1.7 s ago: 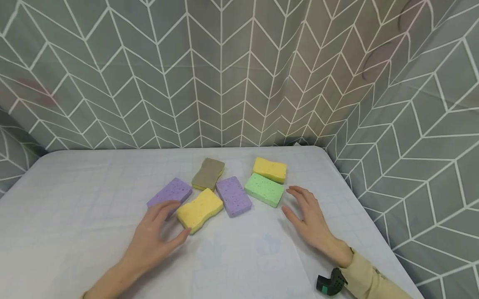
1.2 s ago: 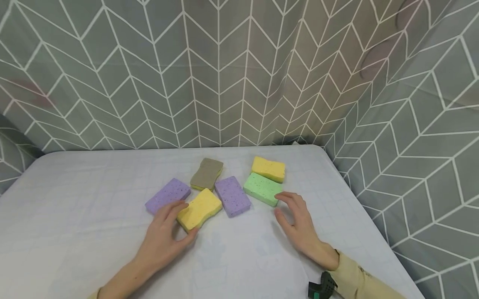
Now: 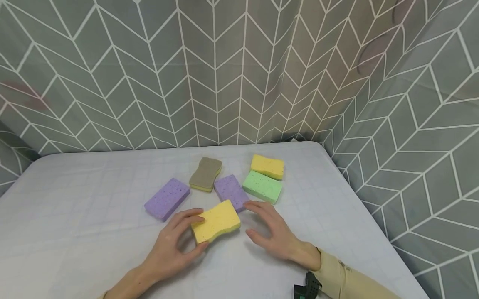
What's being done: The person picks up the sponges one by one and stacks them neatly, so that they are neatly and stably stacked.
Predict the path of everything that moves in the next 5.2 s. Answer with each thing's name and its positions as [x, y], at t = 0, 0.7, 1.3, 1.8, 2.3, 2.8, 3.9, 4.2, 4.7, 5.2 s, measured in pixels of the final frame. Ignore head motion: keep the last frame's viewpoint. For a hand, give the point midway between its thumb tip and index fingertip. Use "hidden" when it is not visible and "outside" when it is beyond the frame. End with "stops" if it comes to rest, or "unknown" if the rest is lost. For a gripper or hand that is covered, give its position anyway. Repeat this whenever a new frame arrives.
yellow sponge: [216, 222] [225, 238] stops
left hand: [203, 237] [212, 248] [212, 247] stops
right hand: [245, 221] [239, 233] [239, 236] [239, 236] [239, 237] [239, 237] [252, 215] [256, 209] [266, 199] [275, 192]

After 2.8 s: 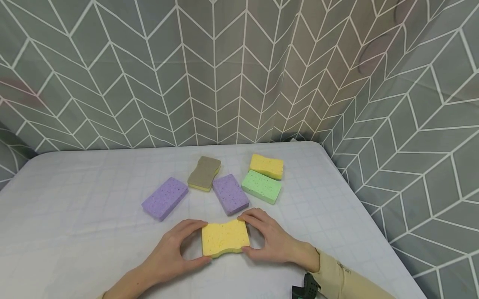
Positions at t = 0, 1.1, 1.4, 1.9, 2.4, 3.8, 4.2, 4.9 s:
right hand: [237, 237] [250, 216] [254, 210] [265, 199] [274, 192] stops

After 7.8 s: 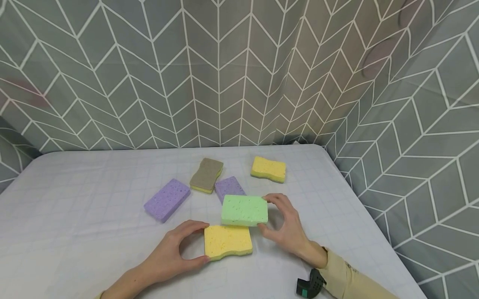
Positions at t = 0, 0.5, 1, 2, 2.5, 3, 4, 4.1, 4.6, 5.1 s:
green sponge: [245, 210] [241, 219] [237, 229] [232, 234] stops
right hand: [259, 214] [256, 221] [251, 229] [247, 234] stops

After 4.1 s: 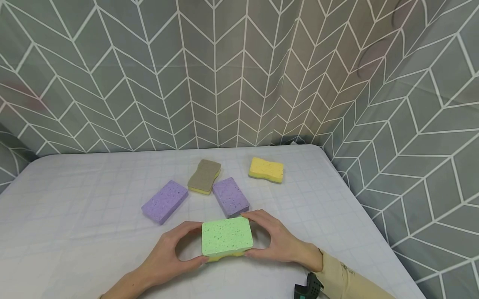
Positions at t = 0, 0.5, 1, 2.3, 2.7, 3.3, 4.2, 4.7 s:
right hand: [241, 236] [241, 236] [241, 236] [276, 185] [283, 175] [281, 173] [280, 174] [279, 176]

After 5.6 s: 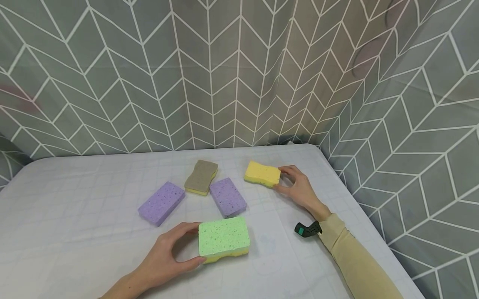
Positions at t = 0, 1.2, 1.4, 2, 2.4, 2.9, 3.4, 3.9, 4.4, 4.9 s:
green sponge: [224, 237] [223, 237] [223, 237] [224, 237] [224, 237] [224, 238] [225, 239] [225, 240] [225, 245] [225, 247]
yellow sponge: [263, 174] [257, 175] [255, 175] [248, 183] [242, 191] [234, 204] [230, 213] [228, 217] [225, 226] [225, 231]
right hand: [275, 179] [271, 180] [269, 181] [263, 189] [259, 194] [252, 204] [248, 212] [246, 217] [244, 223] [243, 227]

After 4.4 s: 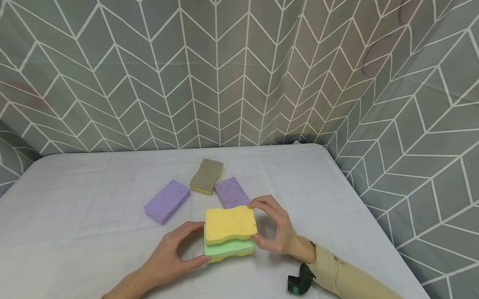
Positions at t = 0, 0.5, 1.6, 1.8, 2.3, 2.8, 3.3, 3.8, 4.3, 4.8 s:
right hand: [249, 223] [249, 227] [246, 229] [246, 229] [249, 205] stops

